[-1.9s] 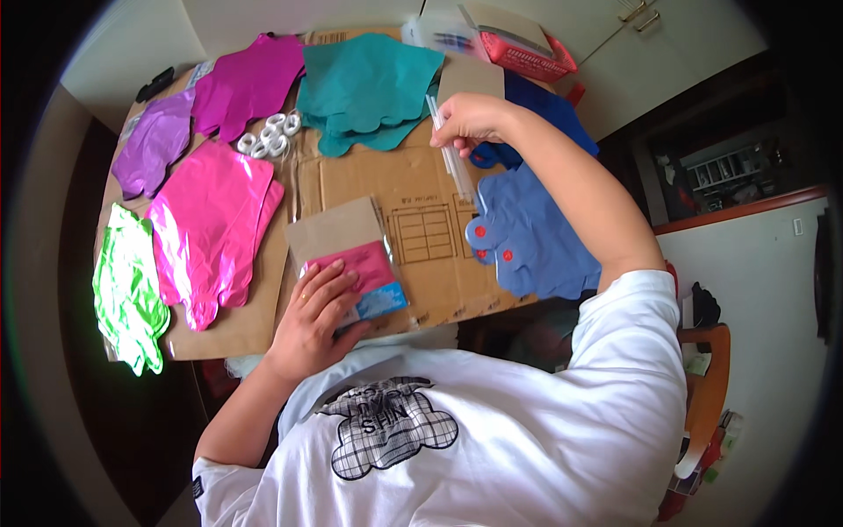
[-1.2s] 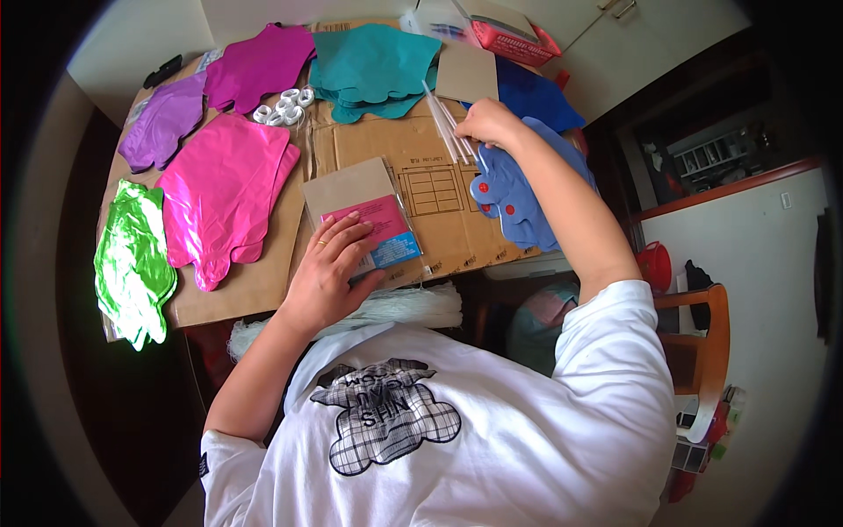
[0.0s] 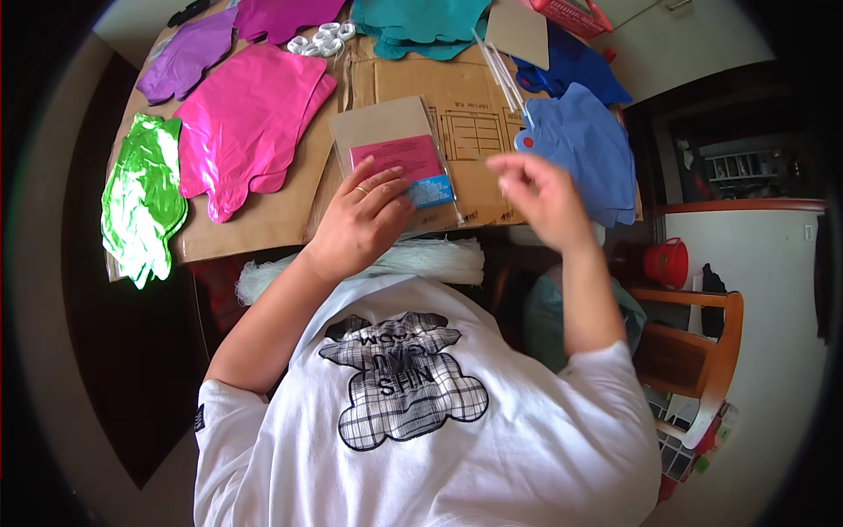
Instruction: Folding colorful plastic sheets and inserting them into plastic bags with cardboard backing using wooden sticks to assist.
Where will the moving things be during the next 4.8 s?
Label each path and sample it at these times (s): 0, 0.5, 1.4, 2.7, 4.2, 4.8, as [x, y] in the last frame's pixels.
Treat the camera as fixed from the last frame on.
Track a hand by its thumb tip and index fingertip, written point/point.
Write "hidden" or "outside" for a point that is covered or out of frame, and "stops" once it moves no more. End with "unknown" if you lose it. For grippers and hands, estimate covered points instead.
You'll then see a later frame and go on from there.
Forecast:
thin white straw stick: [480, 119] [457, 188] [447, 168] [441, 159] stops
left hand: [405, 209]/[408, 199] [411, 203]/[413, 193] [415, 211]/[419, 200] [421, 213]/[434, 196] [425, 209]/[454, 197] [427, 207]/[455, 198]
right hand: [504, 184]/[492, 166] [478, 237]/[479, 223] [472, 221]/[468, 203] [478, 216]/[482, 209] [473, 228]/[476, 220] [467, 255]/[473, 252]

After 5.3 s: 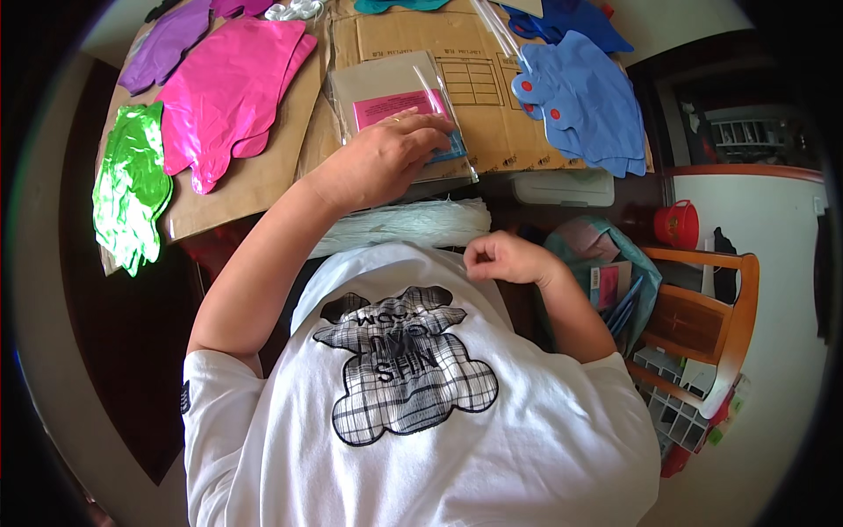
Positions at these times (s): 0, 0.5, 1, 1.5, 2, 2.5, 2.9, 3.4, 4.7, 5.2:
clear plastic bag with cardboard backing and pink-blue label: [396, 112] [399, 118] [401, 121] [394, 121] [390, 119] [386, 114] [390, 122] [469, 163] hidden hidden
left hand: [424, 154]/[447, 142] [397, 166]/[405, 152] [362, 203]/[378, 164] [366, 186]/[362, 175] [343, 173]/[356, 123] [400, 190]/[440, 145] [403, 195]/[432, 153] [400, 239]/[436, 205] [230, 119]/[213, 113] [237, 104]/[231, 105]
right hand: [468, 270]/[471, 266] [395, 137]/[391, 115] [471, 210]/[476, 190] [456, 175]/[458, 166] [441, 152]/[462, 157] [449, 150]/[468, 157] [472, 146]/[487, 152] [501, 200]/[489, 199] [649, 260]/[650, 270] [398, 84]/[413, 84]

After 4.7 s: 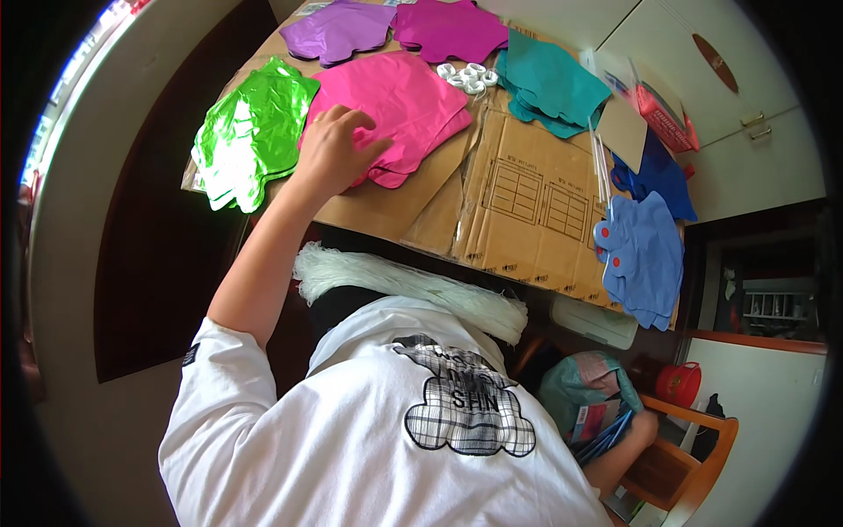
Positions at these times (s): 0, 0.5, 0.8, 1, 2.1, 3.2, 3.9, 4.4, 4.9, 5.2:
pink foil balloon sheet: [387, 111] [388, 107] [374, 113] [371, 117] [543, 154] [511, 193] [458, 169] stops
left hand: [379, 141]/[366, 126] [388, 131]/[380, 127] [393, 117]/[378, 114] [398, 96]/[385, 87] [367, 141]/[354, 104] [316, 129]/[310, 117] [266, 135]/[249, 127] [248, 124]/[244, 124] [204, 162]/[205, 158] [209, 167]/[206, 157]
right hand: [644, 407]/[641, 417] [530, 200]/[538, 204] [395, 106]/[406, 99] [388, 123]/[397, 111] [570, 213]/[568, 199] [551, 202]/[546, 177] [446, 140]/[447, 128] [389, 126]/[396, 120] [229, 156]/[254, 128] [242, 147]/[253, 143]

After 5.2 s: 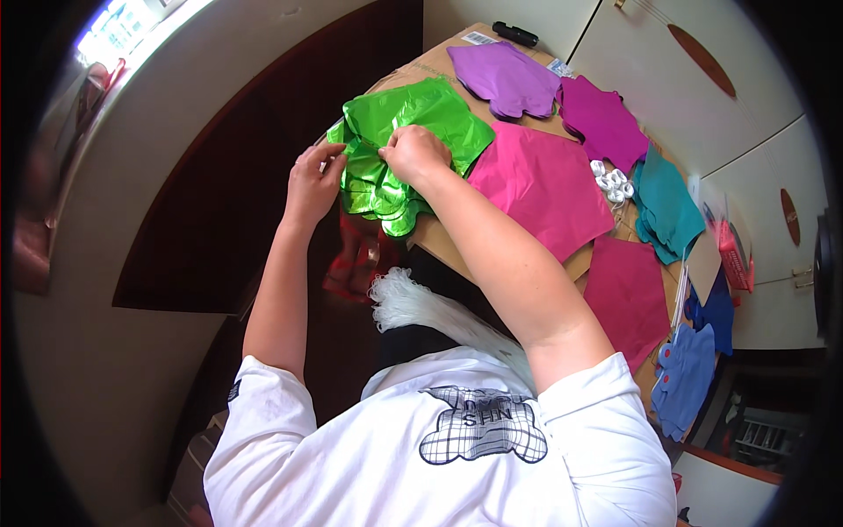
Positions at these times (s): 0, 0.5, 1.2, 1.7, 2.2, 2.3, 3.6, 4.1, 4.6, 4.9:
green foil balloon sheet: [406, 142] [411, 139] [420, 134] [628, 128] [660, 240] [666, 268] [629, 306] stops
left hand: [343, 156]/[341, 144] [346, 131]/[344, 123] [371, 159]/[363, 142] [371, 158]/[362, 141] [638, 257]/[640, 220] [642, 251]/[650, 245] [590, 273]/[615, 216] [590, 274]/[611, 223] [599, 269]/[602, 247] [542, 129]/[532, 120]
right hand: [383, 151]/[394, 151] [379, 158]/[394, 152] [430, 107]/[421, 107] [666, 117]/[651, 102] [637, 287]/[650, 285] [640, 313]/[653, 305] [659, 319]/[664, 330] [655, 321]/[664, 332] [654, 322]/[662, 327] [680, 318]/[690, 320]

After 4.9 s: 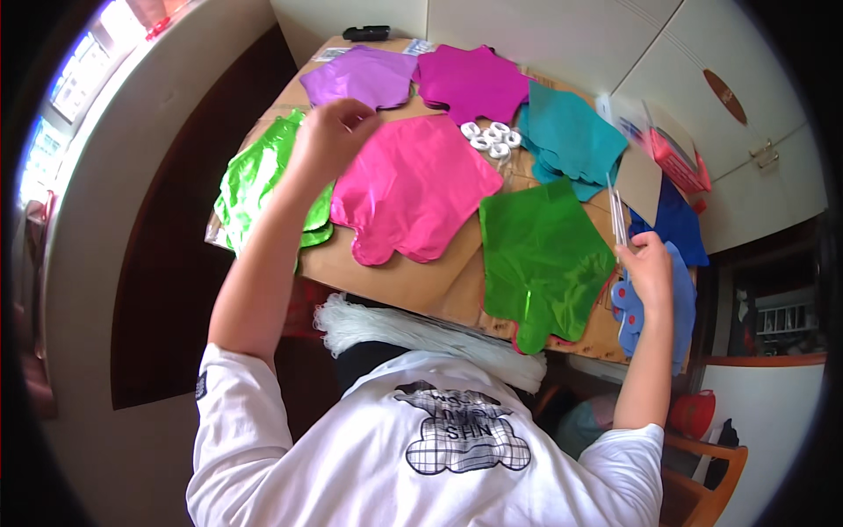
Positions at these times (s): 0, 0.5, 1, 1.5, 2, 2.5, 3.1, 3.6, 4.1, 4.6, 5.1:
light purple foil balloon sheet: [358, 76] [358, 76] [355, 83] [360, 82] [399, 40] [604, 85] [556, 251] [555, 251] [543, 268] [531, 254] [531, 254]
left hand: [375, 125]/[367, 120] [312, 101]/[305, 101] [308, 112]/[312, 108] [325, 98]/[324, 96] [343, 106]/[332, 96] [327, 108]/[315, 100] [429, 144]/[431, 126] [497, 247]/[507, 236] [495, 255]/[506, 233] [425, 122]/[423, 113] [438, 83]/[438, 75]
right hand: [621, 246]/[635, 244] [394, 85]/[405, 83] [329, 115]/[350, 94] [350, 100]/[354, 99] [422, 30]/[414, 34] [645, 73]/[629, 67] [523, 277]/[527, 277] [514, 283]/[520, 277] [514, 185]/[525, 190] [439, 91]/[454, 93] [458, 82]/[456, 83]

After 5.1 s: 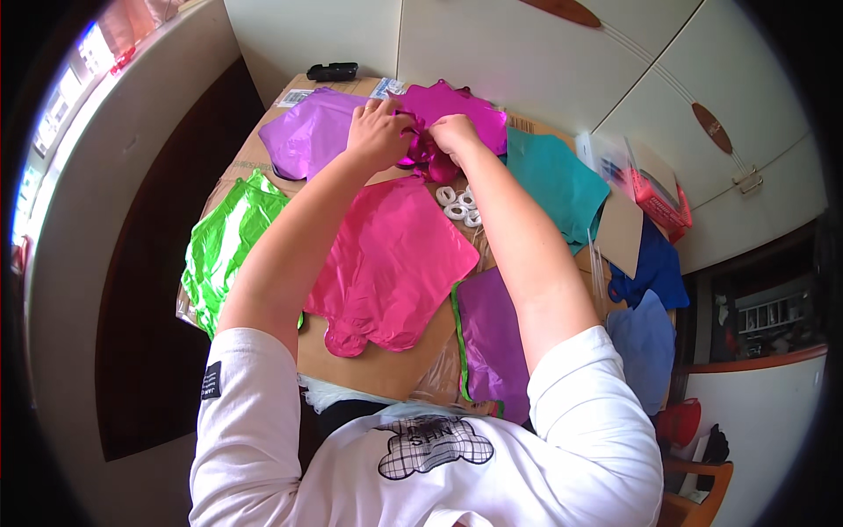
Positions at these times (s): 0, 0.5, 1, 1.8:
magenta foil balloon sheet: [449, 121] [477, 104] [629, 212] [531, 345]
left hand: [406, 135]/[405, 124] [385, 144]/[388, 131] [381, 139]/[381, 131] [479, 336]/[491, 323]
right hand: [427, 127]/[425, 128] [556, 82]/[539, 71] [635, 220]/[619, 208] [525, 299]/[529, 302]

